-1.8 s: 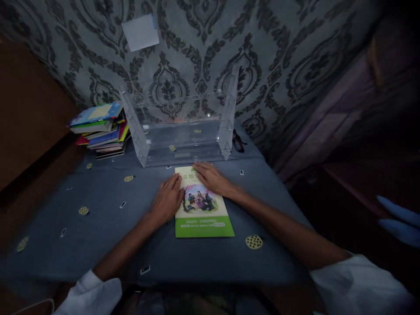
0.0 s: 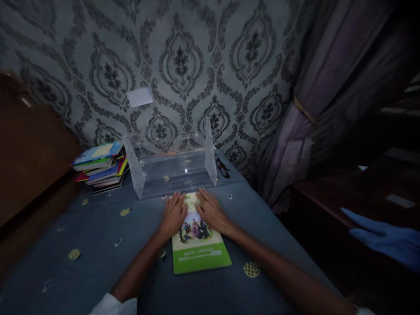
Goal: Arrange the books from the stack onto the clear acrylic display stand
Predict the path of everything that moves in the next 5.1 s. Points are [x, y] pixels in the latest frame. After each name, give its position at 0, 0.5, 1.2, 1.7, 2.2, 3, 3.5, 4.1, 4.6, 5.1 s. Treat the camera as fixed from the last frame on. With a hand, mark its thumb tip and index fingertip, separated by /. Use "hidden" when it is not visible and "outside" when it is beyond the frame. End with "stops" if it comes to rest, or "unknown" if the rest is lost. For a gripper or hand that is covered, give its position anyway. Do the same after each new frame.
cream and green illustrated book: [196, 227] [195, 227] [191, 214] [195, 215] [194, 210] [191, 102] [188, 104] [189, 108] stops
left hand: [185, 205]/[186, 195] [171, 200]/[172, 192] [167, 179]/[175, 180] [183, 196]/[181, 183] [176, 208]/[177, 191] [172, 105]/[172, 89] [172, 101]/[173, 95] [179, 102]/[179, 108] [178, 106]/[175, 106] [172, 113]/[167, 108]
right hand: [196, 205]/[194, 193] [199, 214]/[199, 198] [205, 188]/[202, 181] [211, 196]/[208, 192] [215, 204]/[208, 198] [207, 94]/[204, 86] [202, 94]/[201, 94] [204, 100]/[205, 108] [205, 100]/[205, 110] unknown

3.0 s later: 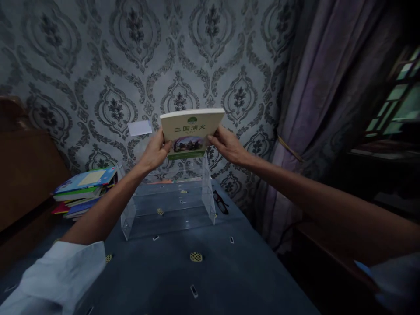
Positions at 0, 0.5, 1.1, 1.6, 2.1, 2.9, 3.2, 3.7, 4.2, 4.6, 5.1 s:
blue book with pale yellow panel: [87, 179] [87, 179] [87, 179] [87, 179] [87, 179] [87, 179] [87, 178] [58, 230] [74, 295] [114, 300] [181, 300]
left hand: [171, 142]/[172, 128] [171, 136]/[172, 130] [177, 138]/[177, 142] [176, 141]/[173, 140] [170, 147]/[166, 142] [106, 186]/[101, 180] [104, 178]/[102, 178] [63, 254]/[76, 228] outside/[33, 296] outside/[78, 292] [144, 296]/[143, 278]
right hand: [205, 136]/[202, 128] [199, 132]/[198, 132] [200, 137]/[201, 144] [202, 138]/[202, 146] unknown

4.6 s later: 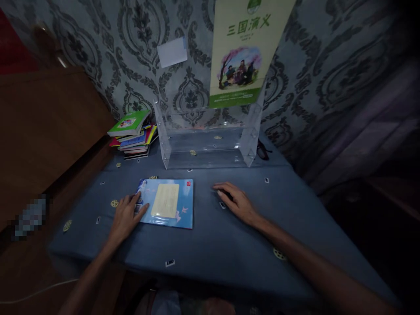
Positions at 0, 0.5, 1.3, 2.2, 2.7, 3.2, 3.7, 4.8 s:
blue book with pale yellow panel: [164, 201] [214, 210] [212, 206] stops
left hand: [145, 203]/[141, 193] [186, 202]/[184, 193] [186, 194]/[185, 183] [190, 193]/[193, 184] [172, 183]/[179, 182] [173, 181]/[180, 180] [168, 174]/[175, 173] [179, 189]/[183, 181]
right hand: [219, 192]/[211, 190] [231, 188]/[225, 183] [226, 185]/[219, 180] [228, 197]/[220, 189] [201, 227]/[189, 221] [175, 236]/[165, 223] [176, 202]/[169, 197] [189, 194]/[186, 184]

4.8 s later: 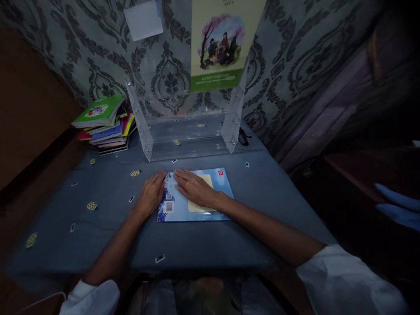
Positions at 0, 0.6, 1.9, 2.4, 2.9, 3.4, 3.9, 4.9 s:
blue book with pale yellow panel: [196, 192] [196, 192] [196, 192] [197, 194] [207, 191] [206, 187] [206, 195] [206, 195]
left hand: [164, 182]/[168, 173] [164, 182]/[168, 174] [233, 205]/[238, 195] [219, 232]/[229, 207] [179, 207]/[198, 200] [181, 195]/[191, 185] [184, 169]/[186, 162] [190, 173]/[192, 164]
right hand: [175, 186]/[171, 176] [216, 182]/[208, 172] [228, 167]/[214, 167] [226, 177]/[215, 175] [243, 225]/[232, 215] [234, 212]/[224, 203] [217, 176]/[211, 169] [218, 182]/[211, 173]

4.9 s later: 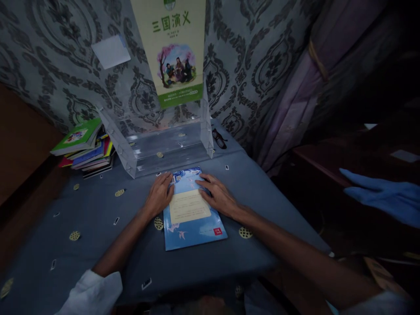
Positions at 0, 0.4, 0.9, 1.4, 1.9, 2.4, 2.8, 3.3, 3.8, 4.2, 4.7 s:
left hand: [172, 185]/[174, 175] [187, 181]/[191, 172] [195, 176]/[203, 169] [196, 179]/[203, 171] [199, 186]/[208, 179] [203, 201]/[213, 192] [209, 221]/[218, 210] [212, 256]/[223, 235] [222, 263]/[221, 236] [194, 271]/[196, 245] [175, 277]/[178, 255]
right hand: [200, 190]/[193, 181] [200, 190]/[193, 182] [200, 189]/[194, 181] [202, 187]/[195, 179] [206, 196]/[197, 188] [212, 212]/[201, 203] [222, 237]/[208, 223] [232, 265]/[214, 246] [233, 260]/[215, 242] [231, 260]/[215, 245] [190, 269]/[170, 257]

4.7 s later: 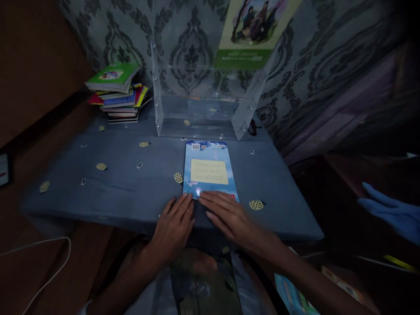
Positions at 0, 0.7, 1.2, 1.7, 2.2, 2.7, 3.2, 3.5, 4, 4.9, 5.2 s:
left hand: [191, 217]/[195, 203] [190, 211]/[197, 201] [192, 207]/[198, 199] [192, 190]/[196, 179] [193, 151]/[196, 145] [194, 150]/[196, 142] [200, 151]/[200, 142] [215, 153]/[216, 143] [227, 161]/[232, 152] [226, 195]/[235, 179] [198, 166]/[193, 150]
right hand: [209, 213]/[195, 200] [189, 189]/[177, 183] [189, 156]/[180, 153] [189, 149]/[181, 145] [194, 144]/[186, 139] [211, 148]/[204, 142] [226, 150]/[219, 143] [228, 147]/[221, 140] [233, 140]/[222, 138] [222, 154]/[219, 144] [221, 164]/[218, 153]

